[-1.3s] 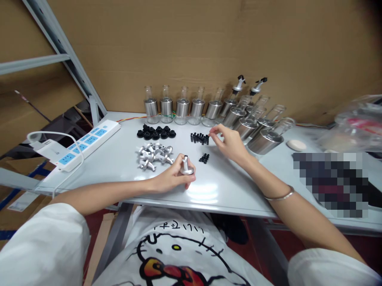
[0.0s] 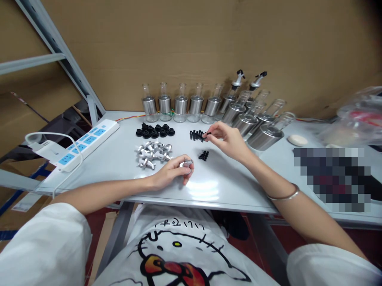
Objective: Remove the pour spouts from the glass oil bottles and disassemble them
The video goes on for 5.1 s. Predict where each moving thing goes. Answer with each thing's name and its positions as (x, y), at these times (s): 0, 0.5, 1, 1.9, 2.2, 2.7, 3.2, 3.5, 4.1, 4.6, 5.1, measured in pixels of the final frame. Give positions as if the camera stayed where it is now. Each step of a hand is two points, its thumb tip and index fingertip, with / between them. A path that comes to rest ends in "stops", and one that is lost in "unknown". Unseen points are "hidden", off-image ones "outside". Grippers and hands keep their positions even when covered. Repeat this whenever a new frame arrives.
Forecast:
silver pour spout body: (187, 163) (186, 165) (187, 166) (186, 166) (186, 166) (186, 166) (187, 166) (184, 165) (187, 176) (197, 179) (192, 184)
small black nozzle tip: (204, 137) (206, 152) (203, 154) hidden hidden hidden hidden hidden hidden hidden hidden
left hand: (192, 170)/(190, 169) (192, 172)/(190, 171) (192, 172)/(191, 170) (193, 173)/(191, 171) (193, 173)/(191, 171) (193, 173)/(192, 171) (193, 173)/(191, 171) (195, 174)/(190, 163) (198, 190)/(196, 169) (193, 179)/(187, 177) (187, 188)/(184, 181)
right hand: (206, 137)/(207, 136) (212, 150)/(205, 153) (210, 152)/(201, 155) (202, 164)/(196, 154) (203, 163)/(196, 161) (204, 163)/(195, 159) (207, 162)/(197, 155) (196, 162)/(193, 155) (186, 178)/(192, 178) (197, 177)/(199, 190) (194, 181)/(201, 197)

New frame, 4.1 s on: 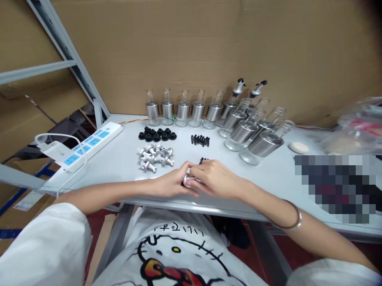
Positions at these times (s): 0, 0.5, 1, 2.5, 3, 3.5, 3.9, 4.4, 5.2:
silver pour spout body: (188, 180) (197, 182) (193, 187) (191, 167) (195, 170) (197, 169) (195, 171) (196, 174) (182, 178)
black rubber stopper: hidden (191, 182) (186, 186) (186, 167) (189, 170) (191, 169) (189, 171) (189, 173) (134, 123)
left hand: (198, 194)/(197, 173) (193, 183)/(187, 181) (187, 192)/(185, 185) (185, 168)/(180, 164) (186, 167)/(182, 172) (187, 166)/(182, 169) (190, 180)/(184, 171) (188, 181)/(181, 174) (135, 124)/(133, 126)
right hand: (186, 181)/(193, 182) (197, 181)/(199, 194) (194, 184)/(201, 201) (189, 170)/(197, 180) (195, 175)/(196, 173) (196, 172)/(197, 174) (195, 171)/(199, 181) (196, 178)/(195, 176) (186, 177)/(185, 174)

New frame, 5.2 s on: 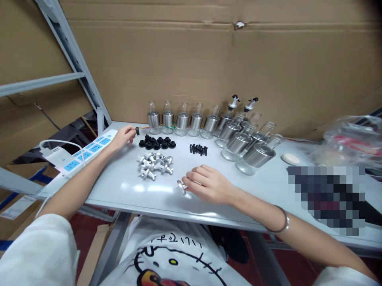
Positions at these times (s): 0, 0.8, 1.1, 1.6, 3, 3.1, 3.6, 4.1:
silver pour spout body: (181, 186) (182, 161) (176, 159) hidden hidden hidden hidden hidden
black rubber stopper: (137, 131) (142, 138) (143, 137) hidden hidden hidden hidden hidden
glass oil bottle with steel sleeve: (223, 125) (223, 125) (223, 125) (223, 125) (223, 125) (223, 125) (225, 121) (238, 102)
silver and black pour spout: (233, 103) (233, 103) (233, 103) (233, 103) (233, 103) (233, 103) (237, 100) (254, 66)
glass oil bottle with steel sleeve: (242, 122) (242, 122) (242, 122) (242, 122) (242, 122) (242, 122) (248, 121) (265, 128)
silver and black pour spout: (250, 105) (250, 105) (250, 105) (250, 105) (250, 105) (250, 105) (257, 104) (277, 110)
left hand: (138, 132)/(135, 134) (139, 138)/(145, 134) (140, 135)/(145, 131) (163, 185)/(175, 159) (207, 110)/(206, 90) (221, 102)/(220, 81) (238, 104)/(241, 93) (250, 69)/(265, 63)
right hand: (186, 186)/(184, 183) (185, 161)/(184, 162) (179, 169)/(179, 165) (170, 182)/(169, 160) unknown

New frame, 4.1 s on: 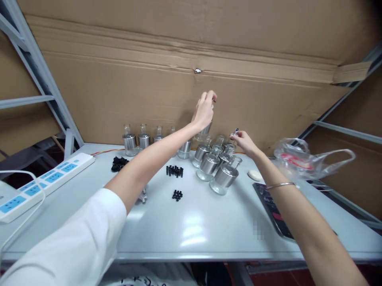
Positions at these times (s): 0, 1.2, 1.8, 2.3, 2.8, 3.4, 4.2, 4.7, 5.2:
glass oil bottle with steel sleeve: (204, 129) (207, 145) (201, 154) (202, 155) (201, 156) hidden hidden hidden hidden
silver and black pour spout: (211, 102) (218, 122) (209, 135) (209, 137) (209, 137) (210, 137) (209, 136) (209, 135) (209, 131)
glass oil bottle with steel sleeve: (227, 151) (222, 151) (225, 154) (218, 152) stops
silver and black pour spout: (234, 136) (231, 135) (231, 138) (223, 136) stops
left hand: (208, 105)/(218, 101) (215, 121)/(223, 120) (207, 136)/(214, 136) (211, 144)/(211, 134) (212, 143)/(211, 139) (213, 139)/(210, 139) (213, 139)/(210, 137) (213, 137)/(209, 135) (212, 134)/(209, 130)
right hand: (231, 135)/(235, 133) (213, 136)/(213, 134) (229, 136)/(232, 136) (220, 138)/(221, 138) (219, 139)/(220, 140) (224, 134)/(222, 136) (241, 134)/(234, 138) unknown

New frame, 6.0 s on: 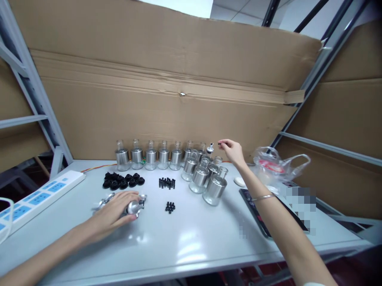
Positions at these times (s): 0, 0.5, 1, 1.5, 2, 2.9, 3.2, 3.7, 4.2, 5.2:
silver and black pour spout: (134, 207) (181, 180) (197, 155) (199, 157) (198, 171) (197, 173) (197, 180) (203, 187) (186, 246) (187, 240)
glass oil bottle with steel sleeve: (205, 161) (212, 162) (232, 164) (223, 165) (211, 167) (210, 169) (212, 168) (212, 168) (212, 168) (219, 176)
silver and black pour spout: (210, 149) (218, 148) (240, 145) (231, 147) (215, 151) (215, 154) (216, 155) (216, 155) (216, 155) (224, 161)
left hand: (135, 214)/(141, 203) (185, 188)/(185, 181) (199, 157)/(199, 160) (201, 160)/(199, 164) (204, 178)/(201, 173) (201, 182)/(199, 178) (206, 187)/(202, 180) (208, 192)/(200, 193) (183, 253)/(182, 246) (184, 243)/(194, 243)
right hand: (219, 142)/(218, 144) (211, 150)/(213, 150) (236, 146)/(234, 147) (227, 147)/(225, 149) (211, 152)/(211, 153) (211, 156)/(211, 156) (236, 156)/(227, 155) (216, 186)/(221, 178) (239, 146)/(233, 153) (224, 153)/(222, 159)

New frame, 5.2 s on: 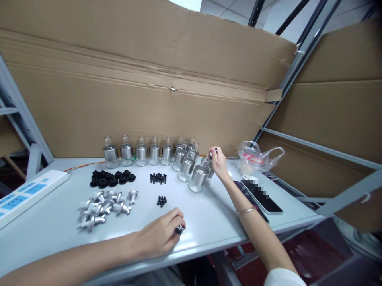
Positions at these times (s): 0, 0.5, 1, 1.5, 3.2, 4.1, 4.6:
silver and black pour spout: (178, 230) (181, 232) (189, 189) (191, 177) (190, 178) hidden hidden
glass oil bottle with steel sleeve: (208, 168) (202, 196) (207, 179) (206, 177) hidden hidden hidden
silver and black pour spout: (212, 155) (213, 173) (216, 160) (212, 161) (211, 166) stops
left hand: (175, 232)/(185, 231) (174, 230)/(188, 233) (194, 205)/(195, 189) (205, 187)/(195, 173) (199, 185)/(193, 175) unknown
right hand: (212, 147)/(210, 153) (213, 167)/(209, 173) (210, 158)/(211, 158) (206, 159)/(206, 159) (218, 155)/(213, 163) (212, 163)/(210, 165) (214, 163)/(208, 165)

